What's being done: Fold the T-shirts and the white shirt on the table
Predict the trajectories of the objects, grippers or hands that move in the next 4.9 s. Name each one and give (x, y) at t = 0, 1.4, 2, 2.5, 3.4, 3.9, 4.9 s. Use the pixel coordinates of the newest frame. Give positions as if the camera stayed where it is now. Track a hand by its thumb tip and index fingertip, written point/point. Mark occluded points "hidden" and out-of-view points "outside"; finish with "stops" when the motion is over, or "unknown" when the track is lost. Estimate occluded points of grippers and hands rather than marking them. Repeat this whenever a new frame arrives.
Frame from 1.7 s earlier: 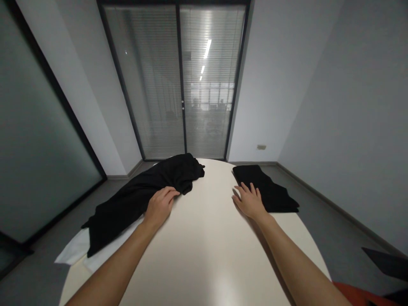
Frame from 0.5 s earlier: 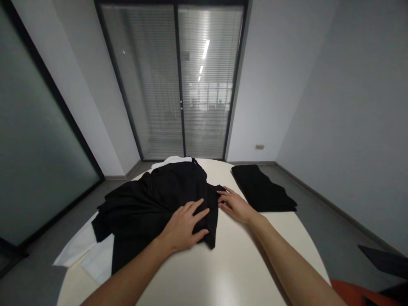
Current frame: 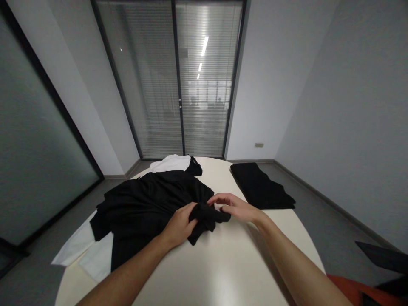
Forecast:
black T-shirt with grey Nike logo: (156, 208) (156, 203) (166, 201) (161, 196) (171, 200) (185, 200) (193, 196)
left hand: (197, 216)/(203, 211) (179, 193)/(178, 186) (172, 188)/(164, 172) (186, 203)/(187, 204) (179, 193)/(172, 177) (171, 186)/(150, 169) (161, 185)/(162, 176)
right hand: (219, 211)/(208, 207) (223, 217)/(214, 192) (241, 175)/(243, 167) (225, 200)/(222, 183) (216, 201)/(215, 200) (250, 173)/(249, 169) (248, 177)/(252, 165)

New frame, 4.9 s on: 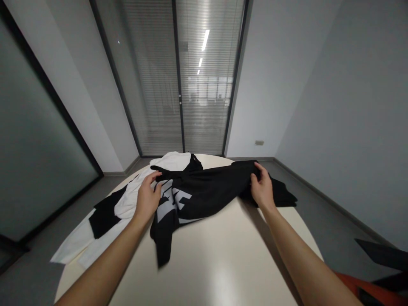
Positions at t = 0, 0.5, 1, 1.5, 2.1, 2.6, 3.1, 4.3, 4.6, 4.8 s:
left hand: (162, 182)/(163, 173) (186, 222)/(192, 204) (182, 189)/(183, 194) (176, 181)/(178, 179) (178, 186)/(176, 187) unknown
right hand: (251, 174)/(254, 163) (223, 207)/(219, 190) (223, 190)/(221, 182) (218, 209)/(217, 192) (212, 204)/(211, 194) (202, 204)/(205, 202) (208, 197)/(206, 196) (215, 203)/(211, 203) (227, 182)/(223, 180) (226, 186)/(223, 185)

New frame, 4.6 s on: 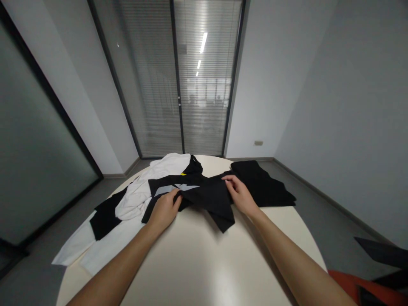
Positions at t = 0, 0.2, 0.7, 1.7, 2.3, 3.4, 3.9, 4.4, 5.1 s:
black T-shirt with grey Nike logo: (194, 194) (194, 196) (197, 199) (202, 223) (209, 230) (206, 238) (207, 242) (204, 233) (205, 232)
left hand: (180, 196)/(184, 192) (181, 198)/(186, 192) (187, 208)/(193, 203) (217, 274)/(221, 274) (213, 291)/(223, 258) (186, 207)/(184, 195) (175, 206)/(176, 197) (169, 191)/(164, 174) (162, 189)/(162, 185)
right hand: (226, 182)/(222, 181) (225, 187)/(222, 186) (221, 202)/(219, 198) (238, 195)/(228, 208) (236, 188)/(237, 180) (234, 194)/(241, 185) (236, 186)/(234, 181) (235, 189)/(239, 173) (248, 183)/(249, 181)

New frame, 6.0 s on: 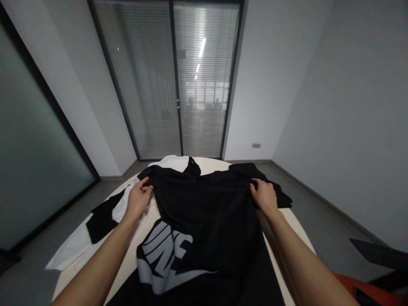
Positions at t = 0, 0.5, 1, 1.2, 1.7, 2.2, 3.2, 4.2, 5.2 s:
black T-shirt with grey Nike logo: (204, 232) (202, 232) (201, 232) (201, 232) (196, 232) (195, 231) (188, 231) (188, 232) (202, 234)
left hand: (152, 185)/(149, 178) (170, 199)/(171, 195) (170, 210)/(174, 198) (176, 215)/(182, 203) (173, 206)/(174, 198) (183, 221)/(187, 207) (173, 206)/(176, 205) (182, 212)/(184, 206) (194, 255)/(203, 225)
right hand: (252, 183)/(253, 179) (257, 184)/(261, 184) (256, 180)/(263, 174) (254, 184)/(257, 174) (252, 182)/(264, 177) (249, 182)/(249, 172) (237, 198)/(236, 179) (236, 222)/(224, 192) (232, 198)/(232, 193)

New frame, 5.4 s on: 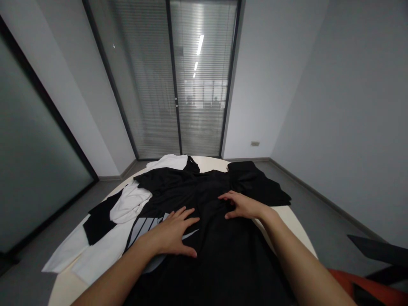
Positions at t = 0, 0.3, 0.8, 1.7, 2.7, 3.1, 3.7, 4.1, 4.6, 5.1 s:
black T-shirt with grey Nike logo: (203, 234) (202, 236) (200, 236) (201, 236) (201, 241) (199, 235) (195, 239) (196, 239) (195, 234) (195, 234)
left hand: (194, 260)/(201, 220) (198, 267)/(204, 222) (214, 297)/(215, 235) (196, 194)/(197, 194) (194, 207)/(188, 195) (192, 203)/(188, 192) (194, 216)/(190, 201) (199, 206)/(195, 195) (199, 203)/(196, 191) (198, 204)/(195, 191)
right hand: (226, 215)/(219, 198) (236, 228)/(224, 198) (222, 213)/(224, 203) (212, 194)/(214, 189) (210, 218)/(212, 201) (208, 207)/(212, 193) (207, 215)/(216, 201) (207, 206)/(213, 194) (243, 180)/(251, 178) (247, 180)/(257, 170)

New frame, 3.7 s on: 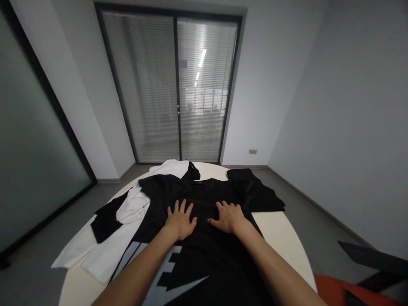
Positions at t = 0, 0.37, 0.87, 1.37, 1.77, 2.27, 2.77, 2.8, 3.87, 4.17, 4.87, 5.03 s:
black T-shirt with grey Nike logo: (196, 240) (196, 240) (195, 236) (195, 236) (196, 238) (197, 236) (195, 236) (195, 236) (190, 238) (190, 238) (193, 233) (194, 231)
left hand: (196, 218)/(192, 204) (200, 209)/(196, 198) stops
right hand: (208, 218)/(215, 205) (207, 209)/(213, 198) (241, 185)/(249, 184) (245, 185)/(254, 177) (251, 184)/(259, 174) (234, 188)/(233, 166) (224, 194)/(221, 183) (222, 195)/(220, 184) (211, 196)/(218, 191) (200, 188)/(206, 182) (189, 189)/(190, 186) (189, 192)/(190, 185)

